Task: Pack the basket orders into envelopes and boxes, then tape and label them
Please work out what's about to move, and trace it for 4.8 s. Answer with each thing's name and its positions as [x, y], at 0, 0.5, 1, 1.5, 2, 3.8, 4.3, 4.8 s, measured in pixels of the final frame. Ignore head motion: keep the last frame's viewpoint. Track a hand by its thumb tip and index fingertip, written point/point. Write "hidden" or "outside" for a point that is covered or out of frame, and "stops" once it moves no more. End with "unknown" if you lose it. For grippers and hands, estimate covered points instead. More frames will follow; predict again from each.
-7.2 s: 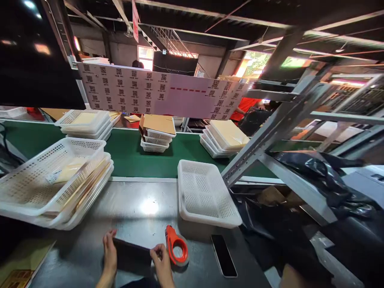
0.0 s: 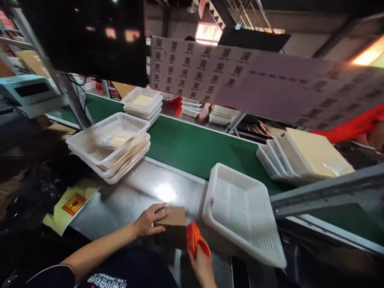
small brown cardboard box: [171, 225] [166, 220] [169, 207] [167, 205] [163, 214] [152, 231] [149, 230] [146, 229]
orange tape dispenser: [196, 242] [196, 243] [195, 245] [195, 245] [195, 245] hidden [184, 227] [152, 227]
small tan product packet: [119, 140] [124, 137] [125, 138] [163, 165] [162, 209] hidden hidden hidden
left hand: [162, 233]/[168, 214] [122, 141]/[124, 140] [128, 139]/[124, 142] [152, 169]/[152, 170] [158, 197]/[159, 200] [145, 232]/[148, 217] unknown

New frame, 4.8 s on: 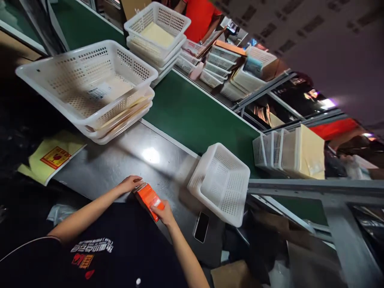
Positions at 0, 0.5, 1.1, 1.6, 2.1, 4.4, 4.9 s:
small brown cardboard box: [138, 191] [140, 191] [140, 193] [140, 193] [138, 191] [146, 201] [150, 204]
orange tape dispenser: [149, 201] [150, 203] [153, 205] [154, 205] [157, 206] [180, 208] [181, 209]
left hand: [143, 178]/[143, 182] [141, 182]/[141, 191] [133, 176]/[130, 180] [136, 182]/[137, 178] [140, 194]/[146, 184] [155, 185]/[158, 179] [125, 91]/[121, 84]
right hand: [149, 207]/[153, 211] [151, 213]/[155, 215] [151, 212]/[154, 214] [153, 214]/[158, 217] [152, 212]/[155, 214] [174, 210]/[171, 210] unknown

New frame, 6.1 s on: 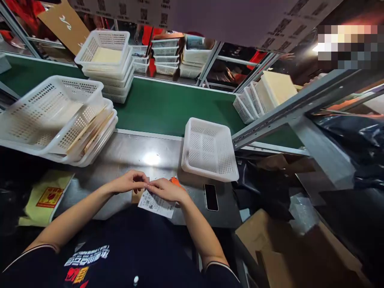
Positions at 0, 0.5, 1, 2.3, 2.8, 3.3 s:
small brown cardboard box: [137, 194] [137, 194] [137, 194] [137, 194] [138, 196] outside
white shipping label: [157, 202] [163, 215] [146, 196] hidden hidden hidden
left hand: [148, 186]/[146, 187] [148, 200]/[144, 201] [147, 187]/[145, 189] unknown
right hand: [147, 188]/[155, 195] [146, 202]/[157, 207] [148, 193]/[143, 190] [128, 189]/[134, 176] [127, 193]/[137, 175] outside

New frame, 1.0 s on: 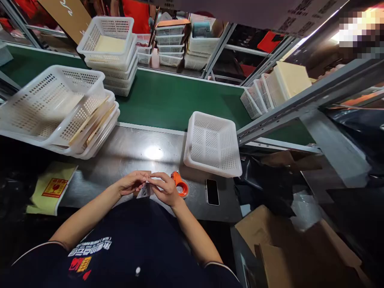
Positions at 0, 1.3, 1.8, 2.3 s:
small brown cardboard box: [143, 184] [143, 184] [140, 188] outside
right hand: [150, 186]/[145, 183] [131, 182]/[137, 169] [129, 185]/[139, 168] outside/[191, 281]

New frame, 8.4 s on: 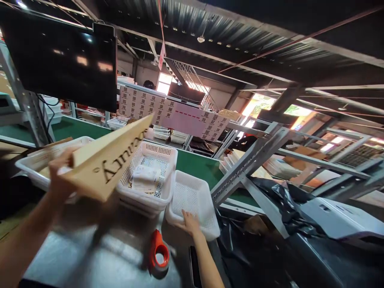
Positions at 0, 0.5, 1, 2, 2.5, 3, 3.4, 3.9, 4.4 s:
flat white rounded pouch: [143, 176] [143, 176] [143, 176] [129, 154] [132, 165] [110, 163] [103, 189] [87, 202] [109, 181]
white pouch with tan patch: hidden hidden hidden hidden [142, 186] [131, 182] [136, 185] [131, 183] [108, 199]
right hand: [176, 216]/[180, 212] [144, 174]/[152, 168] [146, 168]/[152, 171] [167, 170]/[166, 172] [147, 180]/[154, 180] [124, 193]/[129, 185] [134, 197]/[135, 194] [129, 195]/[128, 190] [125, 204]/[117, 198]

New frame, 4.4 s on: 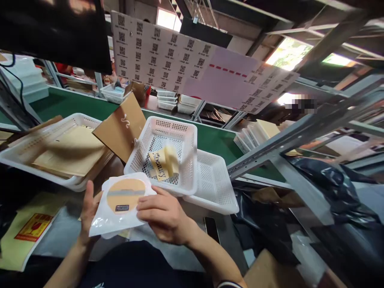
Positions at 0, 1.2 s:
flat white rounded pouch: [120, 180] [172, 233]
white pouch with tan patch: [124, 203] [179, 231]
left hand: [108, 201]/[114, 195] [162, 169]/[159, 172]
right hand: [149, 218]/[138, 214] [197, 233]/[189, 224]

